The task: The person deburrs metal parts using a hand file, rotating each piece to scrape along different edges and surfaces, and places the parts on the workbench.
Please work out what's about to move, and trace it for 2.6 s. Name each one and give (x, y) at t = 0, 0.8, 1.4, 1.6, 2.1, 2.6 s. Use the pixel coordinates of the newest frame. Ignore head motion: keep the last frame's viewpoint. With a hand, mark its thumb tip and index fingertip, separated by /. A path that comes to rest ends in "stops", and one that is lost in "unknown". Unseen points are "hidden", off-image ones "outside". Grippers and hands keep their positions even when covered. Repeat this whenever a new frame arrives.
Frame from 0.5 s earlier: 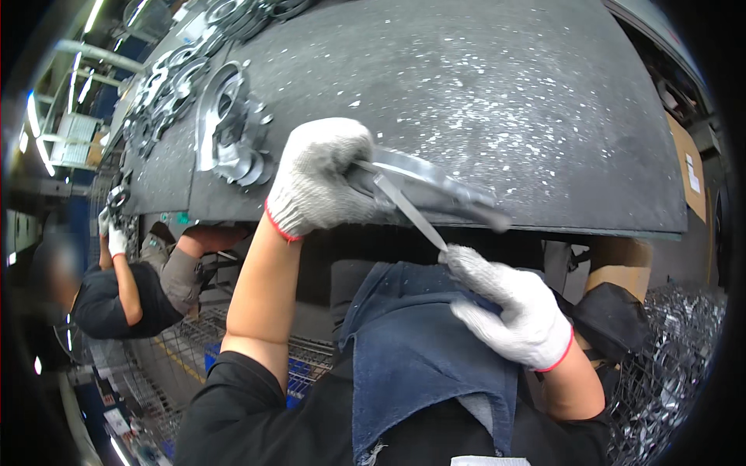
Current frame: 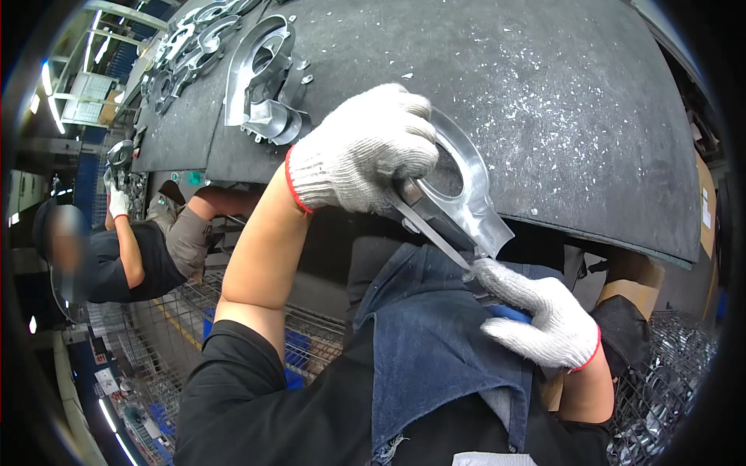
curved cast metal part: (457, 192) (523, 145) (570, 144) (580, 152) (580, 141) (531, 140)
hand file with blue handle: (466, 268) (529, 243) (582, 234) (597, 232) (590, 232) (512, 223)
left hand: (395, 208)/(396, 170) (512, 174)/(444, 157) (586, 175)/(512, 135) (595, 178)/(529, 130) (558, 128)/(532, 124) (491, 165)/(470, 134)
right hand: (487, 333)/(475, 268) (527, 331)/(530, 218) (562, 296)/(583, 234) (575, 285)/(603, 233) (588, 302)/(590, 216) (507, 293)/(518, 213)

